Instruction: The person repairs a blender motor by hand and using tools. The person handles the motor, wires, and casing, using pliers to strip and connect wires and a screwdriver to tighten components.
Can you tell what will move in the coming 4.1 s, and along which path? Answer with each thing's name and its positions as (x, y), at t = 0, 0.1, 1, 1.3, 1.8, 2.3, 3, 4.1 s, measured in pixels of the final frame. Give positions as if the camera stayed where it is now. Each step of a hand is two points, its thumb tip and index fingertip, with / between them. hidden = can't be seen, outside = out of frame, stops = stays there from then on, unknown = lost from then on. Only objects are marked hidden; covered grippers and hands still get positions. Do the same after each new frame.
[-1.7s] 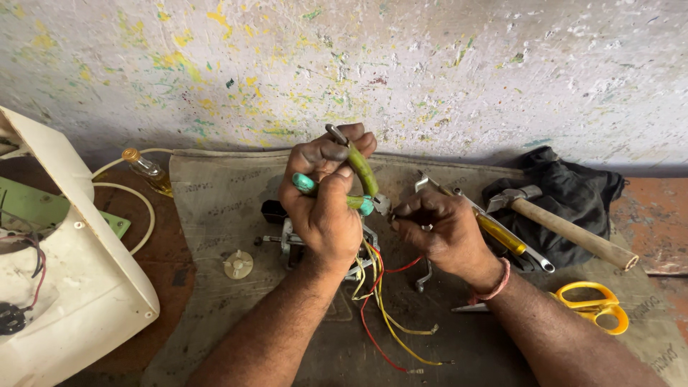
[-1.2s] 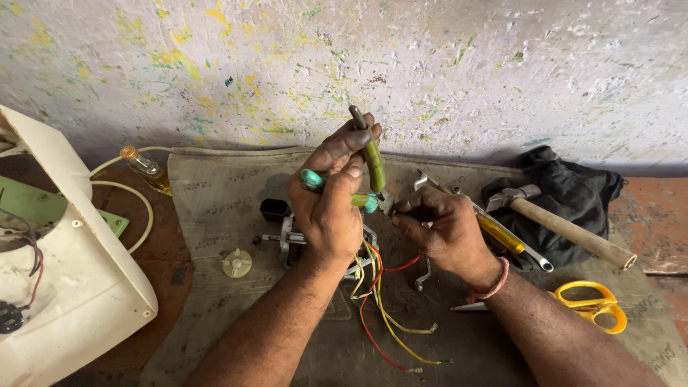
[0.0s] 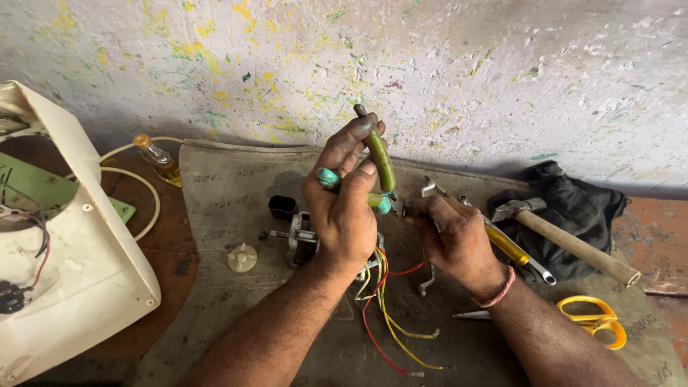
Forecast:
green-handled pliers: (377, 184) (377, 184) (376, 178) (375, 176) (375, 178) (373, 179) (368, 176) (327, 163)
long offset ring spanner: (432, 268) (432, 268) (432, 268) (432, 268) (432, 268) (432, 268) (432, 268) (422, 234)
small metal screw with nut: (404, 212) (404, 212) (403, 209) (404, 208) (403, 209) (401, 210) (401, 208) (378, 206)
left hand: (365, 170)/(366, 123) (364, 170)/(367, 123) (370, 166)/(376, 125) (365, 166)/(369, 121) (365, 170)/(368, 121) (363, 159)/(356, 119) (351, 153)/(358, 118) (292, 132)/(293, 89)
right hand: (415, 218)/(413, 208) (416, 220)/(412, 210) (418, 217)/(414, 207) (418, 213)/(415, 205) (413, 214)/(413, 205) (413, 215)/(411, 207) (411, 214)/(412, 205) (412, 224)/(432, 218)

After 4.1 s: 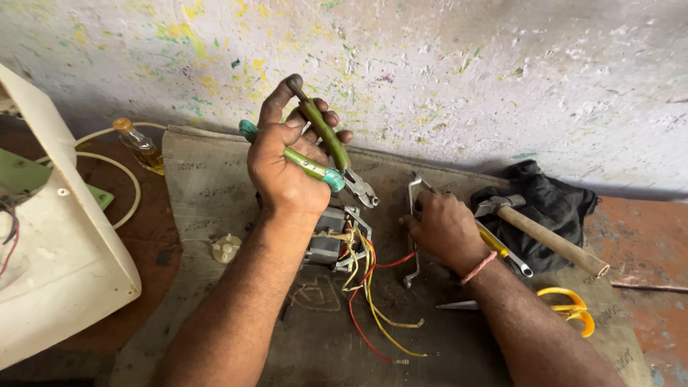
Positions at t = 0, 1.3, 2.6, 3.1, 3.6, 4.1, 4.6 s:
green-handled pliers: (325, 157) (294, 153) (318, 159) (340, 180) (323, 160) (338, 172) (348, 179)
long offset ring spanner: (414, 230) (395, 229) (425, 232) (439, 221) (396, 273) (459, 230) (457, 221)
small metal screw with nut: (374, 201) (350, 186) (370, 202) (373, 234) (389, 189) (384, 212) (384, 232)
left hand: (290, 124)/(292, 81) (248, 130)/(255, 56) (265, 129)/(288, 63) (306, 141)/(346, 82) (268, 141)/(275, 66) (293, 142)/(315, 76) (312, 149)/(346, 88)
right hand: (403, 221)/(423, 215) (397, 223)/(394, 230) (406, 226)/(402, 231) (412, 236)/(417, 232) (402, 234)/(390, 240) (414, 235)/(422, 234) (412, 240)/(417, 235)

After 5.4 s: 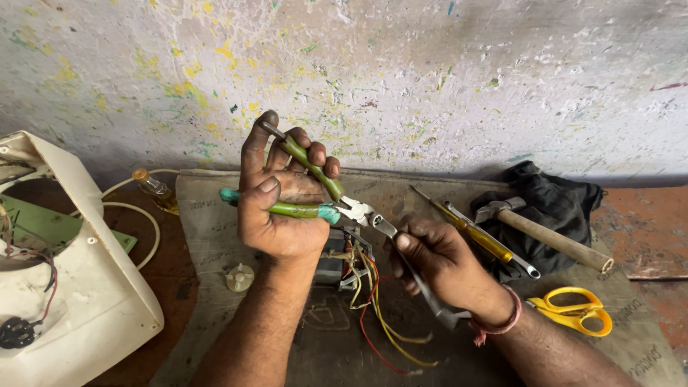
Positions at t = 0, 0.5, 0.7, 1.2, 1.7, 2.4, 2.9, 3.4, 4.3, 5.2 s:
green-handled pliers: (318, 198) (350, 219) (369, 231) (320, 199) (348, 210) (347, 213) (350, 214) (343, 210) (216, 219) (216, 224)
long offset ring spanner: (417, 274) (439, 225) (440, 234) (522, 230) (536, 251) stops
small metal screw with nut: (376, 220) (367, 272) (364, 289) (368, 235) (381, 237) (378, 238) (382, 235) (382, 237) (386, 258) (380, 260)
left hand: (267, 187)/(272, 121) (339, 181)/(370, 135) (380, 196)/(403, 163) (295, 170)/(286, 127) (344, 196)/(318, 136) (346, 202)/(323, 138) (352, 205)/(326, 142) (349, 199)/(314, 134) (239, 213)/(214, 187) (265, 238)/(272, 226)
right hand: (399, 239)/(399, 260) (421, 284)/(384, 268) (408, 305)/(372, 286) (496, 210)/(503, 202) (385, 242)/(392, 240) (383, 246)/(386, 239) (388, 237)/(400, 250) (392, 243)/(397, 242) (392, 263)/(394, 256) (385, 263)/(387, 256)

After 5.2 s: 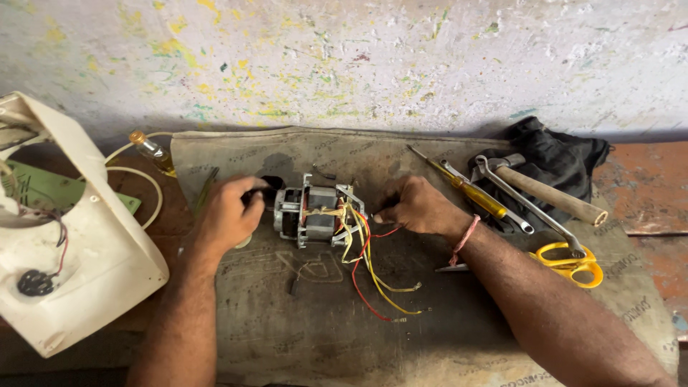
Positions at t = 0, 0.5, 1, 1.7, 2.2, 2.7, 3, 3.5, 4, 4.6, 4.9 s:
left hand: (259, 196)/(265, 186) (263, 215)/(262, 204) stops

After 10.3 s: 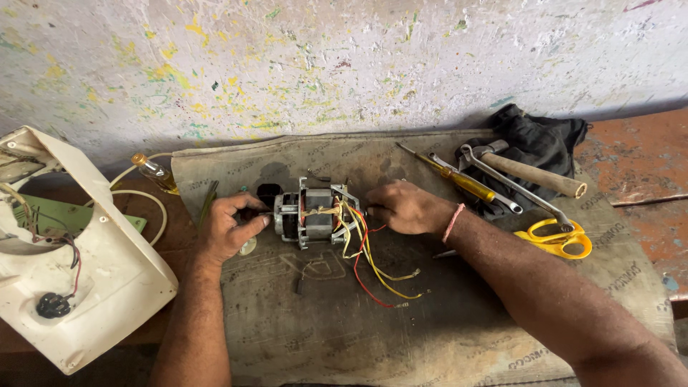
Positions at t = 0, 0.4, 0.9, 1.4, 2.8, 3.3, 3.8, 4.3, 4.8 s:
left hand: (264, 222)/(262, 212) (264, 222)/(262, 212) (262, 209)/(258, 220) (269, 221)/(267, 212) (267, 217)/(265, 215) (269, 221)/(263, 214) (267, 206)/(258, 224) stops
right hand: (373, 213)/(366, 206) (376, 218)/(366, 210) (375, 219)/(371, 208) (377, 217)/(365, 210) (375, 216)/(367, 208) (377, 219)/(374, 212) stops

